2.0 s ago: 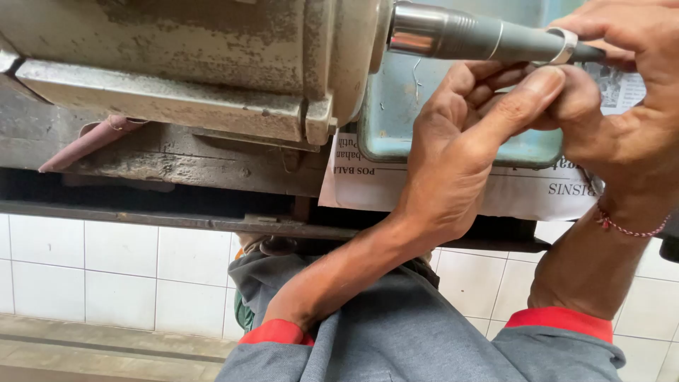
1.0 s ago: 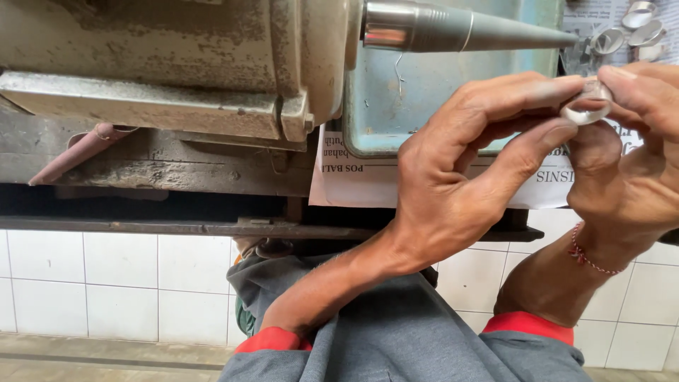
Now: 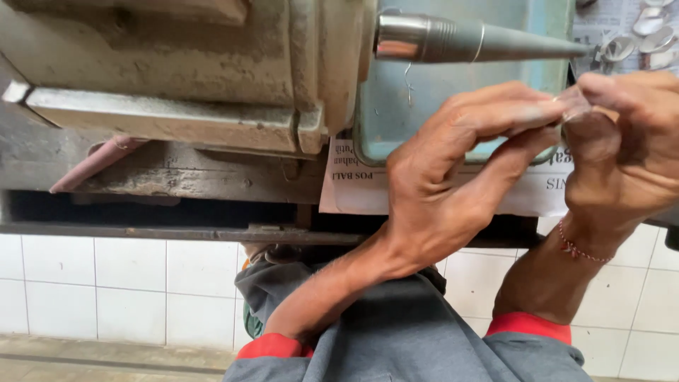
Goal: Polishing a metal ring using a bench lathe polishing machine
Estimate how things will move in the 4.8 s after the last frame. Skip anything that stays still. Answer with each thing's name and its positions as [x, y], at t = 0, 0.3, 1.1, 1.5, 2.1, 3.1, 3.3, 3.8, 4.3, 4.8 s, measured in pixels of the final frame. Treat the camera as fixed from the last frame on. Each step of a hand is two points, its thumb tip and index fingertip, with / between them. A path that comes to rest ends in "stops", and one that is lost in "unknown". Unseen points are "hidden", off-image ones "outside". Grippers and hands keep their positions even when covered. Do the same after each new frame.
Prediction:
silver ring: [573, 103] [571, 105] [568, 92] [598, 70] [558, 51] [541, 47] [541, 46] [539, 49] stops
left hand: [547, 142]/[547, 111] [548, 124]/[550, 87] [536, 105]/[549, 93] [535, 106]/[549, 75] [521, 97]/[532, 69] [518, 89]/[520, 56] [518, 87]/[517, 58] [516, 89]/[517, 62] [514, 88]/[520, 58] [514, 91]/[525, 61]
right hand: [589, 108]/[597, 85] [573, 108]/[606, 92] [561, 99]/[594, 73] [595, 74]/[624, 47] [546, 58]/[581, 26] [529, 53]/[555, 23] [530, 50]/[553, 22] [525, 55]/[544, 29] [524, 51]/[542, 29] [522, 53]/[535, 37]

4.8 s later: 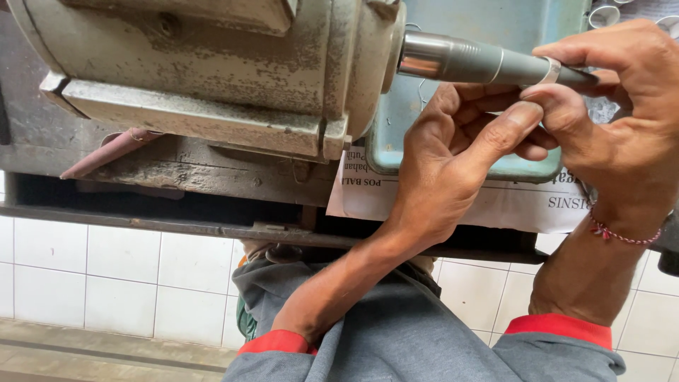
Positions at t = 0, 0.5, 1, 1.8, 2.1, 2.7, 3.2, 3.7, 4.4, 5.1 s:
silver ring: [550, 71] [550, 72] [550, 70] [548, 69] [547, 70] [547, 68] [545, 68] [544, 68] [547, 68] [601, 119]
left hand: [530, 111]/[541, 83] [528, 111]/[530, 86] [529, 109]/[533, 80] [526, 111]/[528, 82] [526, 110]/[530, 82] [527, 111]/[530, 78] [523, 110]/[529, 81] [522, 112]/[525, 85] [522, 115]/[525, 93] [557, 142]/[582, 117]
right hand: [537, 74]/[550, 60] [534, 78]/[569, 56] [540, 74]/[565, 52] [534, 75]/[558, 49] [534, 74]/[557, 48] [535, 72]/[555, 53] [533, 71]/[556, 56] [513, 65]/[514, 92] [530, 71]/[542, 55] [589, 128]/[624, 98]

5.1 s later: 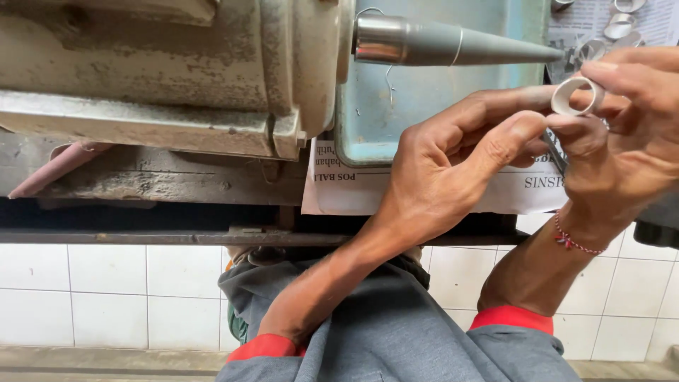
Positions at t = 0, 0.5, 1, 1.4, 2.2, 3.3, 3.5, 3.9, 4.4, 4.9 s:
silver ring: [576, 98] [571, 110] [564, 99] [561, 106] [564, 103] [568, 111] [566, 110] [560, 105] [556, 103] [553, 103]
left hand: [531, 124]/[556, 97] [538, 136]/[539, 105] [520, 134]/[547, 116] [513, 127]/[542, 115] [521, 134]/[553, 120] [520, 146]/[547, 130] [521, 146]/[544, 126] [517, 129]/[540, 106] [523, 125]/[540, 106] [520, 121]/[534, 102]
right hand: [564, 108]/[598, 75] [570, 116]/[602, 88] [554, 120]/[583, 69] [566, 108]/[574, 79] [573, 110]/[580, 90] [582, 126]/[588, 100] [579, 129]/[581, 97] [576, 116]/[543, 99] [589, 107]/[534, 101] [592, 106]/[537, 101]

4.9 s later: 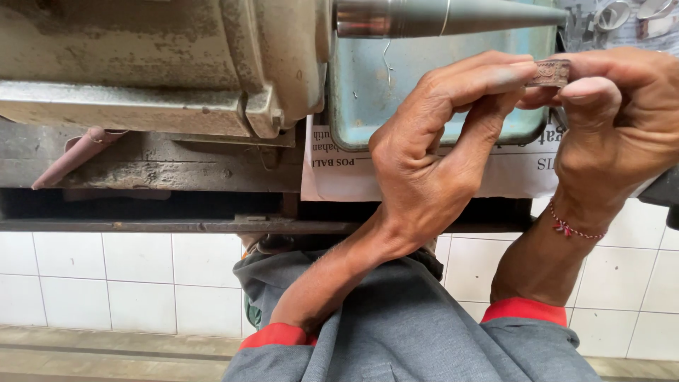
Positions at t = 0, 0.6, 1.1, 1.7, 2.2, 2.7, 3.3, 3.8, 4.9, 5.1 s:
silver ring: [548, 73] [551, 69] [551, 70] [554, 72] [562, 78] [554, 83] [531, 80] [554, 61] [508, 16] [506, 15]
left hand: [511, 95]/[521, 71] [514, 88]/[523, 65] [512, 91]/[523, 64] [526, 104]/[529, 76] [528, 110]/[535, 86] [527, 111]/[524, 85] [496, 95]/[508, 71] [495, 84]/[511, 65] [476, 73]/[488, 51] [475, 68]/[485, 40]
right hand: [592, 74]/[538, 74] [592, 73]/[537, 70] [583, 78]/[581, 52] [569, 84]/[586, 49] [577, 87]/[569, 63] [573, 99]/[573, 65] [527, 95]/[566, 69] [536, 71]/[578, 38] [487, 27]/outside [491, 21]/outside

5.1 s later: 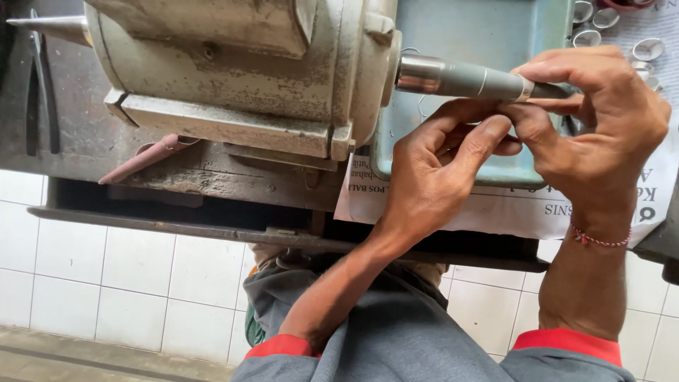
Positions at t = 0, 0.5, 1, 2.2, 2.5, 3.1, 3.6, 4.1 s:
left hand: [499, 124]/[507, 103] [504, 121]/[508, 103] [505, 122]/[510, 101] [508, 122]/[512, 104] [511, 123]/[515, 108] stops
right hand: [512, 90]/[540, 71] [516, 92]/[538, 71] [516, 89]/[534, 74] [521, 91]/[533, 74] [530, 91]/[544, 72] stops

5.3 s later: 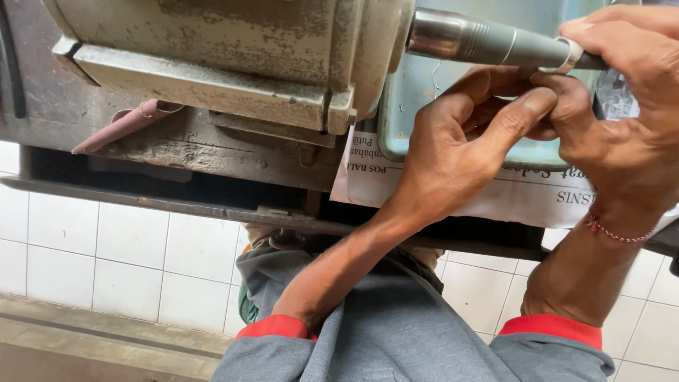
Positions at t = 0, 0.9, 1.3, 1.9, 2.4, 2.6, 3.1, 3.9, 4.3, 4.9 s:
silver ring: [569, 55] [568, 53] [648, 78] [610, 121] [612, 108] [611, 108] [612, 112] [615, 112] [609, 114] [593, 118]
left hand: [541, 99]/[547, 81] [546, 100]/[550, 79] [553, 117]/[571, 92] [583, 138]/[600, 98] [556, 128]/[605, 108] [552, 132]/[588, 113] [550, 129]/[594, 115] [551, 129]/[582, 108] [554, 126]/[577, 99] [568, 137]/[584, 105]
right hand: [575, 58]/[581, 32] [556, 57]/[560, 39] [625, 84]/[644, 74] [607, 137]/[636, 102] [621, 112]/[622, 95] [615, 119]/[619, 103] [604, 114]/[618, 106] [608, 115]/[617, 105] [603, 113]/[617, 105] [609, 125]/[608, 102]

